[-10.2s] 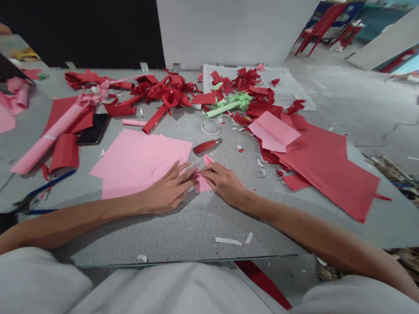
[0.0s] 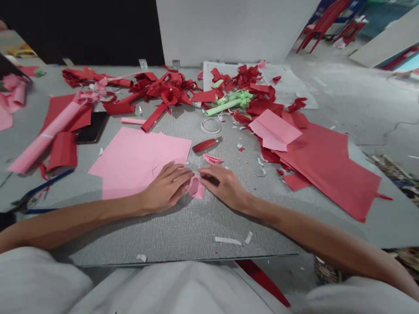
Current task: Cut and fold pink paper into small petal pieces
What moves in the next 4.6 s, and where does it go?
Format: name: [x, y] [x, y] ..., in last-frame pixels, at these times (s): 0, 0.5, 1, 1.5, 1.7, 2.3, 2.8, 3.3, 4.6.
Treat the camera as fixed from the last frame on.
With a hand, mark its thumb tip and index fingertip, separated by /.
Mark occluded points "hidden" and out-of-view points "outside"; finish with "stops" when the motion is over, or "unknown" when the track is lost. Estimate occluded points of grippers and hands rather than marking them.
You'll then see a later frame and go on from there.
small folded pink paper piece: [197, 188] [195, 190] [197, 188] [201, 174] [201, 173] [197, 178] [195, 178] [196, 179] [196, 183]
left hand: [183, 184]/[194, 177] [186, 183]/[188, 184] [184, 185]/[190, 189] [186, 184]/[196, 177] [187, 186]/[197, 179] [186, 184]/[194, 181] [184, 181]/[192, 176] [184, 186]/[195, 180] [184, 188]/[198, 181]
right hand: [199, 178]/[192, 173] [194, 185]/[190, 184] [198, 181]/[191, 176] [199, 168]/[202, 174] [200, 167]/[204, 176] [203, 172]/[195, 172] [202, 173]/[199, 175] [201, 174]/[196, 174] [201, 176]/[195, 178]

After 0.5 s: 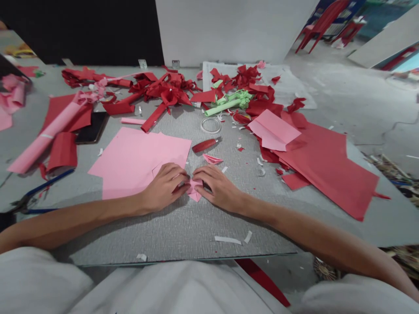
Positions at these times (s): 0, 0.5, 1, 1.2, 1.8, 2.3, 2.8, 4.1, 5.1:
small folded pink paper piece: [195, 189] [197, 187] [200, 174] [201, 172] [197, 178] [195, 177] [196, 179] stops
left hand: [186, 183]/[188, 184] [184, 184]/[190, 189] [186, 183]/[195, 176] [186, 186]/[197, 179] [186, 184]/[193, 180] [184, 181]/[192, 176] [184, 185]/[195, 180] [184, 188]/[197, 181] [184, 186]/[199, 178]
right hand: [193, 185]/[189, 184] [197, 181]/[191, 176] [199, 168]/[202, 173] [200, 167]/[204, 175] [203, 172]/[195, 172] [202, 172]/[198, 175] [201, 174]/[196, 174] [201, 176]/[194, 178] [199, 175]/[196, 177]

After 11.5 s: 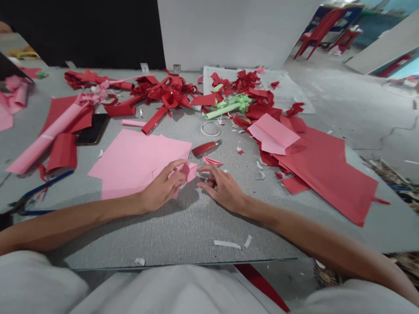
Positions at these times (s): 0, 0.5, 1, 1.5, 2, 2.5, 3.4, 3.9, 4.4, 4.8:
small folded pink paper piece: [189, 172] [194, 182] [194, 177] [194, 181] [195, 187] [201, 175] [197, 178] [185, 172] [192, 180] [189, 179]
folded pink paper petal: [212, 161] [212, 161] [212, 161] [212, 161] [212, 161] [212, 161] [212, 161] [211, 161] [196, 186] [195, 185]
left hand: [180, 180]/[184, 183] [188, 184]/[188, 187] [188, 181]/[191, 183] [189, 181]/[193, 180] [190, 186]/[191, 194] [188, 181]/[189, 187] [188, 180]/[190, 182] [186, 179]/[189, 176] [194, 189]/[192, 181] [193, 184]/[189, 183]
right hand: [197, 181]/[197, 173] [202, 182]/[198, 187] [202, 180]/[197, 183] [196, 181]/[192, 179] [194, 189]/[191, 191] [204, 174]/[203, 181] [202, 179]/[200, 183] [214, 160]/[212, 165] [200, 182]/[198, 182] [198, 183]/[194, 185]

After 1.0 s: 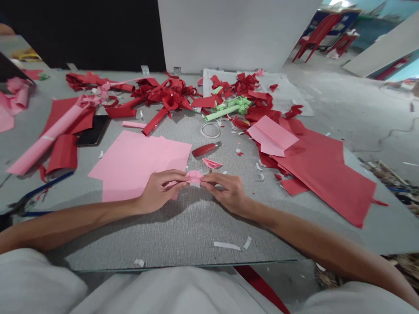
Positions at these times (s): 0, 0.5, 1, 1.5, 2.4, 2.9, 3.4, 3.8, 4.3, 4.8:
small folded pink paper piece: [194, 178] [194, 182] [194, 188] [200, 176] [197, 179] [184, 173] [192, 181] [189, 180] [186, 181] [185, 182]
folded pink paper petal: [211, 163] [211, 163] [211, 163] [211, 163] [211, 163] [211, 162] [196, 187] [194, 185] [192, 186] [190, 184]
left hand: [188, 182]/[190, 184] [189, 182]/[193, 181] [190, 187]/[190, 195] [187, 182]/[188, 188] [188, 181]/[189, 183] [185, 180]/[189, 177] [194, 190]/[191, 182] [193, 185]/[189, 184] [193, 182]/[188, 181] [191, 185]/[184, 185]
right hand: [201, 181]/[197, 184] [195, 182]/[192, 180] [194, 190]/[190, 192] [203, 175]/[203, 182] [202, 179]/[200, 184] [213, 161]/[211, 166] [200, 182]/[198, 183] [198, 184]/[194, 186] [196, 186]/[190, 184] [198, 188]/[191, 187]

